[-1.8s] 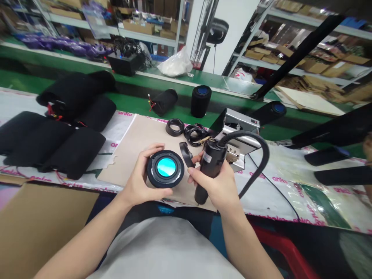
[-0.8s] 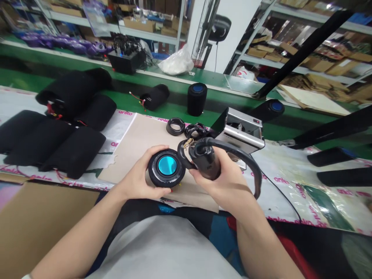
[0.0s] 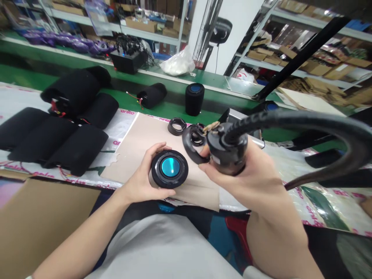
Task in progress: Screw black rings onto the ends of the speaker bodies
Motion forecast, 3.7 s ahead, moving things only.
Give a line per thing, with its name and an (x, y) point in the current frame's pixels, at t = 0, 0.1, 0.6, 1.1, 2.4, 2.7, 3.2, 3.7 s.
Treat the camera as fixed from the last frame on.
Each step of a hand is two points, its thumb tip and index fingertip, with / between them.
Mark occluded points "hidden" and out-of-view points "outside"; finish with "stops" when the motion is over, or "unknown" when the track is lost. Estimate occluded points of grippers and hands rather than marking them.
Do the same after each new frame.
black cylindrical speaker body: (169, 169) (168, 169) (169, 167) (169, 167) (169, 168) (169, 167) (168, 165) (189, 169)
black plastic ring: (195, 144) (183, 155) (169, 167) (170, 166) (169, 166) (170, 165) (169, 163) (189, 168)
black corded electric screwdriver: (227, 151) (217, 162) (202, 156) (200, 163) (197, 175) (198, 168) (205, 167) outside
left hand: (173, 192)/(164, 143) (175, 193)/(165, 144) (176, 191)/(165, 141) (176, 190)/(164, 143) (176, 196)/(167, 144) (176, 192)/(167, 143) (181, 187)/(167, 143) (196, 181)/(191, 149)
right hand: (200, 163)/(205, 145) (192, 172)/(196, 153) (180, 181)/(184, 142) (170, 181)/(182, 152) (172, 185)/(182, 161) (173, 181)/(180, 156) (183, 174)/(193, 152) outside/(366, 141)

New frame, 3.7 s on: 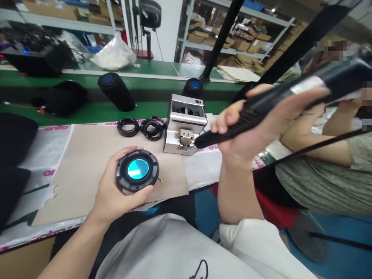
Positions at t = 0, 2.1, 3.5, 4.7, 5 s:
black cylindrical speaker body: (138, 171) (154, 164) stops
black plastic ring: (138, 170) (155, 162) stops
black corded electric screwdriver: (273, 105) (238, 72) hidden hidden (283, 76)
left hand: (150, 180)/(134, 149) (166, 175)/(152, 143) stops
right hand: (312, 69)/(250, 97) (234, 32)/(213, 81) unknown

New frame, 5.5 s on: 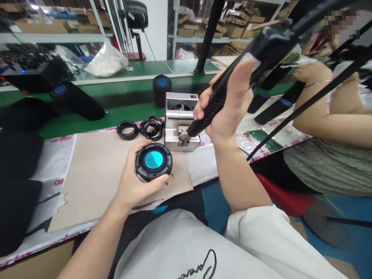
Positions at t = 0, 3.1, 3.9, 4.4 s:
black corded electric screwdriver: (232, 81) (227, 85) (151, 62) (48, 31)
right hand: (252, 44)/(216, 86) (256, 34)/(208, 86) unknown

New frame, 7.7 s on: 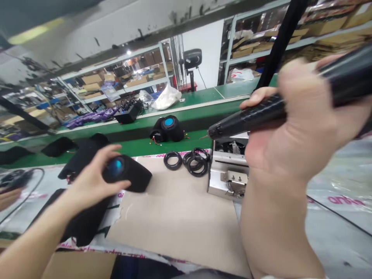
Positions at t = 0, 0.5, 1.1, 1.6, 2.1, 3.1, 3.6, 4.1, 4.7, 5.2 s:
black cylindrical speaker body: (127, 173) (140, 190) (132, 198) (125, 226) (140, 233) (142, 243) (152, 246) (155, 244) (157, 236) (159, 231)
black plastic ring: hidden hidden (160, 166) (158, 206) (178, 218) (156, 229) (169, 228) (165, 233) (170, 222) (171, 218)
black corded electric screwdriver: (291, 105) (191, 134) (170, 156) (177, 224) (212, 244) (183, 217) (197, 237) (199, 241) (195, 221) (241, 216)
left hand: (130, 179)/(118, 146) (153, 199)/(142, 181) (149, 210)/(133, 179) (159, 223)/(126, 201) (159, 241)/(134, 205) (173, 245)/(147, 216) (187, 252)/(149, 216) (193, 268)/(146, 198) (194, 253)/(153, 194) (188, 245)/(167, 191)
right hand: (267, 73)/(319, 68) (166, 131)/(182, 125) (163, 167)/(167, 154) (152, 224)/(172, 204) (187, 248)/(191, 229) (171, 235)/(167, 205) (163, 264)/(178, 212) (168, 275)/(172, 210) (174, 249)/(176, 206) unknown

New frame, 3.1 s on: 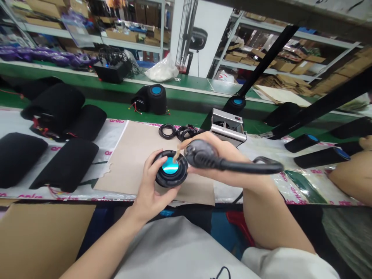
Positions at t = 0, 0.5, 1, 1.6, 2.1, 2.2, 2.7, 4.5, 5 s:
black cylindrical speaker body: (170, 169) (180, 169) (179, 170) (179, 168) (180, 165) (179, 166) (194, 165) (199, 162) (199, 161)
black plastic ring: (171, 167) (181, 167) (180, 170) (180, 165) (180, 163) (180, 165) (195, 164) (199, 160) (199, 160)
black corded electric screwdriver: (201, 156) (206, 170) (213, 168) (204, 162) (244, 152) (254, 149) (315, 127) (314, 101) (268, 101)
left hand: (176, 183)/(166, 156) (189, 185)/(170, 156) (194, 192)/(159, 147) (193, 187)/(165, 145) (192, 179)/(179, 144) (191, 179)/(178, 147) (202, 177)/(196, 148) (208, 174)/(200, 146) (209, 173)/(200, 146)
right hand: (189, 168)/(186, 149) (178, 187)/(190, 157) (187, 189)/(190, 152) (185, 180)/(187, 154) unknown

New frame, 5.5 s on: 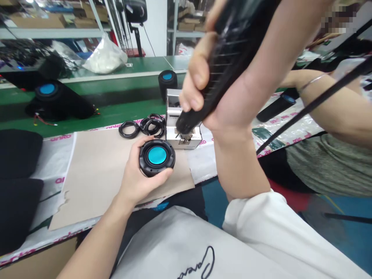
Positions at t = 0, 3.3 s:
black corded electric screwdriver: (230, 54) (233, 43)

